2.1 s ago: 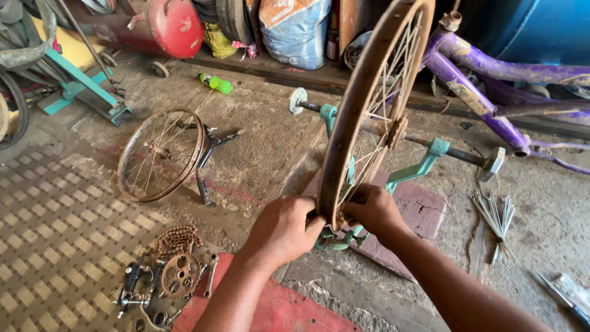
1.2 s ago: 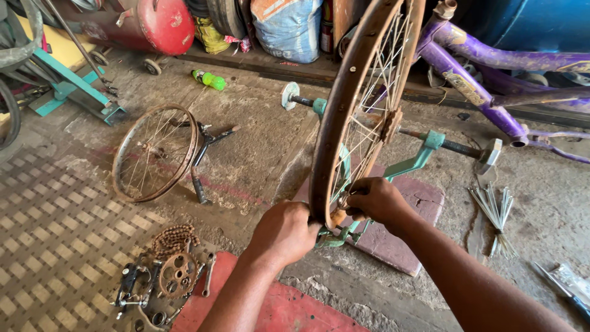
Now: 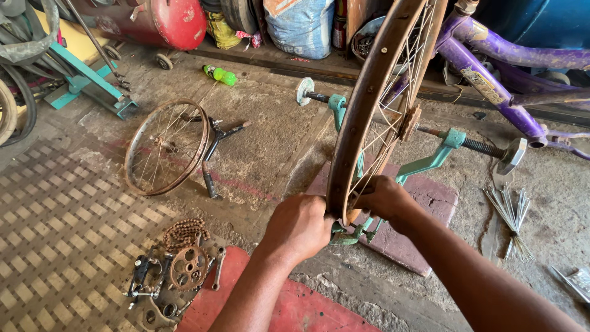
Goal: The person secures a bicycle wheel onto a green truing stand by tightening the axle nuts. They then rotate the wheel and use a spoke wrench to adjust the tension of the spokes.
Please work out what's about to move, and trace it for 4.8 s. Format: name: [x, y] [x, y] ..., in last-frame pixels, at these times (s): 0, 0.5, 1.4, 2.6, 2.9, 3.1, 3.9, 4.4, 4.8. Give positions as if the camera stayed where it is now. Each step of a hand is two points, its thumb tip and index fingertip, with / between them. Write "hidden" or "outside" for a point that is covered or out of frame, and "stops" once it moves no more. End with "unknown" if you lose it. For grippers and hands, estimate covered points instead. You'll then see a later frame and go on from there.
small metal spoke wrench: [353, 200] hidden hidden hidden hidden hidden [364, 193] [363, 207] [349, 203]
right hand: [353, 201]/[353, 197] [348, 199]/[345, 192] [349, 201]/[344, 202] [346, 196]/[363, 199] [345, 202]/[355, 206] [353, 203]/[347, 200] [369, 187]/[366, 185] [365, 198]/[362, 196] [353, 198]/[351, 195]

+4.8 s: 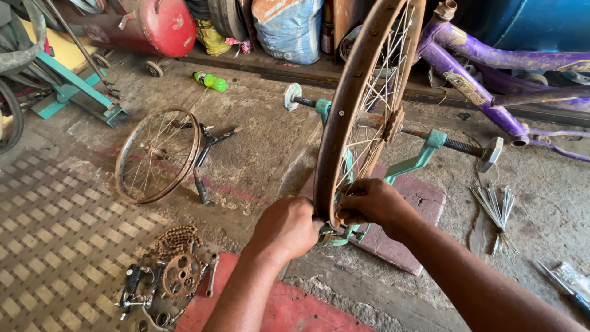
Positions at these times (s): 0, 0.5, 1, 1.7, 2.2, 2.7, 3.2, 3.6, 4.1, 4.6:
rusty bicycle wheel with sprocket: [368, 109] [368, 109] [370, 109] [368, 108] [368, 106] [369, 110] [393, 138] [395, 143] [388, 156] [383, 138]
small metal spoke wrench: [339, 205] [340, 208] [341, 211] hidden hidden hidden hidden hidden [470, 279] [455, 264]
left hand: [316, 221]/[310, 223] [318, 220]/[311, 223] [319, 220]/[313, 219] [318, 219]/[308, 220] [319, 219]/[310, 217] [320, 203]/[316, 203] [416, 230]/[399, 234] [406, 219]/[390, 221] [387, 250]/[365, 247] [350, 255]/[354, 244]
right hand: [343, 199]/[341, 196] [339, 203]/[350, 200] [341, 201]/[338, 196] [336, 209]/[348, 203] [338, 205]/[330, 196] [344, 200]/[343, 199] [424, 201]/[422, 191] [493, 262]/[477, 245] [447, 279]/[436, 263] [436, 264]/[428, 249]

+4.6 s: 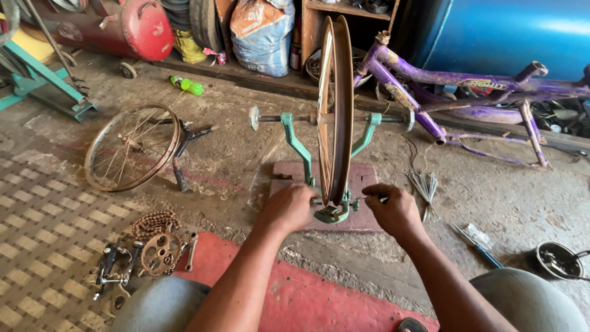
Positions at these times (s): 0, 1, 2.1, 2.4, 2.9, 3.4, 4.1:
rusty bicycle wheel with sprocket: [336, 114] [333, 115] [324, 115] [316, 111] [317, 111] [323, 111] [326, 109]
small metal spoke wrench: [382, 198] [366, 197] [338, 175] [323, 183] [325, 186] hidden hidden
left hand: [313, 197]/[316, 191] [301, 190]/[302, 184] [315, 202]/[313, 200] [311, 205]/[322, 203] [321, 205]/[324, 202] [317, 210]/[316, 210] [318, 207]/[308, 211]
right hand: [369, 199]/[366, 192] [352, 198]/[352, 190] [339, 177]/[337, 172] [327, 184]/[321, 180] [329, 183]/[324, 179] [323, 188]/[327, 187] [323, 193]/[323, 193]

